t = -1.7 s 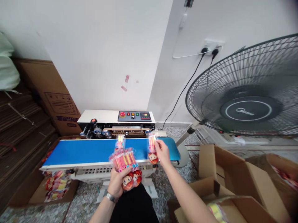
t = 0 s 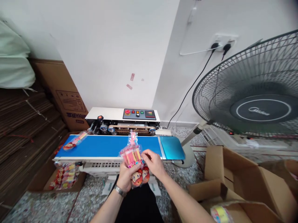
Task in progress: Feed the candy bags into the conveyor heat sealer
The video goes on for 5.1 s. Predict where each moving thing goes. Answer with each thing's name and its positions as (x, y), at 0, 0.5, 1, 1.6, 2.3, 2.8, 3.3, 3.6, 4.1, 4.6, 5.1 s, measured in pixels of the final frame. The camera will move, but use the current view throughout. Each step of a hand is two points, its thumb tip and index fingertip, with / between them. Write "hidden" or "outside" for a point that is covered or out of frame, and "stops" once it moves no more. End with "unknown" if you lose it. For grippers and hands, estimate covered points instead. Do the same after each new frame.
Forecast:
bunch of mostly pink candy bags: (134, 165) (132, 165) (133, 164) (132, 166) (135, 164) (130, 165) (132, 164) (133, 166) (130, 164) (129, 161) (126, 162)
pink and yellow candy bag: (145, 169) (163, 144) (142, 142) (142, 142) (142, 142) hidden hidden hidden hidden hidden hidden
yellow candy bag: hidden hidden hidden (159, 142) (122, 142) (122, 142) hidden hidden hidden hidden hidden
pink candy bag: hidden hidden hidden hidden hidden (159, 144) (145, 143) (127, 142) (127, 142) (127, 142) hidden
pink candy bag: hidden hidden hidden hidden hidden hidden hidden (138, 169) (138, 168) (141, 163) (162, 142)
left hand: (141, 164)/(138, 157) (137, 163)/(135, 158) (140, 163)/(137, 156) (139, 164)/(136, 160) (140, 164)/(138, 155) (135, 162)/(133, 156) (139, 162)/(136, 155) (141, 165)/(138, 157) (139, 164)/(137, 156) (137, 160)/(135, 154) (132, 159)/(131, 155)
right hand: (143, 155)/(141, 155) (168, 138)/(165, 138) (145, 148)/(143, 147) (162, 136)/(161, 137) (142, 151)/(139, 155) (164, 138)/(161, 141) (147, 141)/(145, 138) (139, 156)/(135, 150) (141, 155)/(141, 152) (144, 154)/(141, 152) (164, 135)/(164, 134)

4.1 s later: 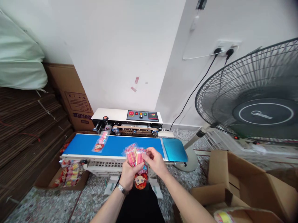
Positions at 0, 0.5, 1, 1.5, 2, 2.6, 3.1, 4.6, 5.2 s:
pink candy bag: (141, 167) (144, 162) (164, 143) (141, 141) (141, 141) (141, 141) hidden hidden hidden
pink candy bag: hidden hidden (139, 168) (141, 168) (142, 165) (157, 141) (130, 140) hidden hidden
yellow candy bag: hidden hidden hidden hidden hidden hidden (156, 147) (100, 141) hidden
yellow candy bag: hidden hidden hidden hidden hidden hidden hidden (164, 144) (136, 141)
left hand: (143, 163)/(140, 156) (140, 159)/(138, 153) (135, 158)/(134, 155) (138, 158)/(136, 152) (139, 156)/(137, 152) (137, 159)/(136, 153) (138, 159)/(136, 154) (136, 159)/(135, 156) (140, 157)/(140, 153)
right hand: (144, 155)/(144, 152) (147, 154)/(144, 152) (166, 136)/(166, 136) (142, 157)/(139, 149) (145, 157)/(145, 156) (159, 136)/(158, 134) (160, 141)/(158, 142) (167, 138)/(164, 139) (147, 153)/(146, 151)

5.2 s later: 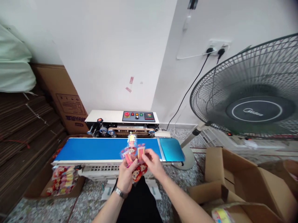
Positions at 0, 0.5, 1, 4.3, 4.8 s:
bunch of mostly pink candy bags: (131, 164) (133, 169) (142, 161) hidden hidden
pink candy bag: (142, 159) (155, 143) (128, 145) hidden hidden
right hand: (144, 155)/(142, 153) (156, 138)/(156, 137) (142, 159)/(142, 151) outside outside

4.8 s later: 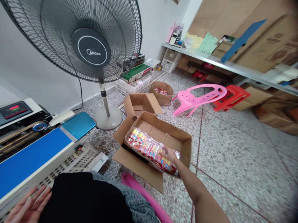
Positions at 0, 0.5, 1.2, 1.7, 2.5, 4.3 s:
bunch of yellow and pink candy bags: (164, 159) (169, 160) (101, 164) (22, 187) outside outside
right hand: (160, 152)/(162, 150) (163, 149)/(166, 148) (90, 161)/(93, 155) (46, 159)/(50, 155) (64, 125)/(65, 127) (10, 162)/(14, 161)

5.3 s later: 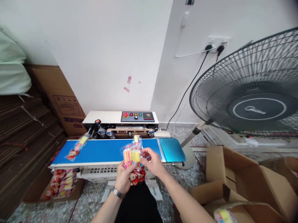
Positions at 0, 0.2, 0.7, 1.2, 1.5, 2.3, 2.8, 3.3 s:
bunch of yellow and pink candy bags: (134, 165) (132, 164) (133, 164) (133, 165) (132, 165) (138, 165) (144, 160) hidden
yellow candy bag: hidden (145, 158) (157, 145) (128, 143) (128, 143) hidden hidden hidden
yellow candy bag: hidden hidden hidden (143, 156) (160, 145) (120, 147) (120, 147) hidden
left hand: (137, 163)/(135, 157) (138, 163)/(136, 157) (137, 164)/(134, 159) (139, 162)/(136, 156) (138, 165)/(135, 161) (140, 164)/(141, 161) (143, 164)/(138, 153) (134, 173)/(134, 167)
right hand: (142, 155)/(141, 152) (148, 151)/(146, 151) (159, 138)/(158, 138) (147, 152)/(146, 151) (162, 139)/(161, 139) (141, 157)/(138, 152) (147, 157)/(144, 155) unknown

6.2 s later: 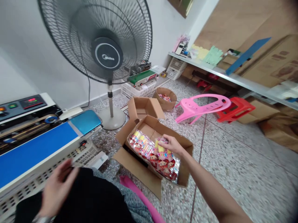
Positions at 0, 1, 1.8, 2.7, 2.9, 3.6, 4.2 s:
bunch of yellow candy bags: (162, 155) (25, 176) (11, 176) outside outside outside outside
yellow candy bag: hidden hidden (30, 161) (19, 172) (20, 173) (24, 169) (66, 131)
left hand: (91, 165)/(84, 155) (20, 172)/(25, 161) (18, 167)/(14, 162) (7, 174)/(3, 165) (7, 174)/(2, 166) (4, 172)/(0, 169) outside
right hand: (158, 143)/(162, 144) (41, 161)/(42, 155) (33, 158)/(39, 151) (12, 163)/outside (12, 164)/(3, 160) (21, 158)/(25, 145) (61, 126)/(65, 125)

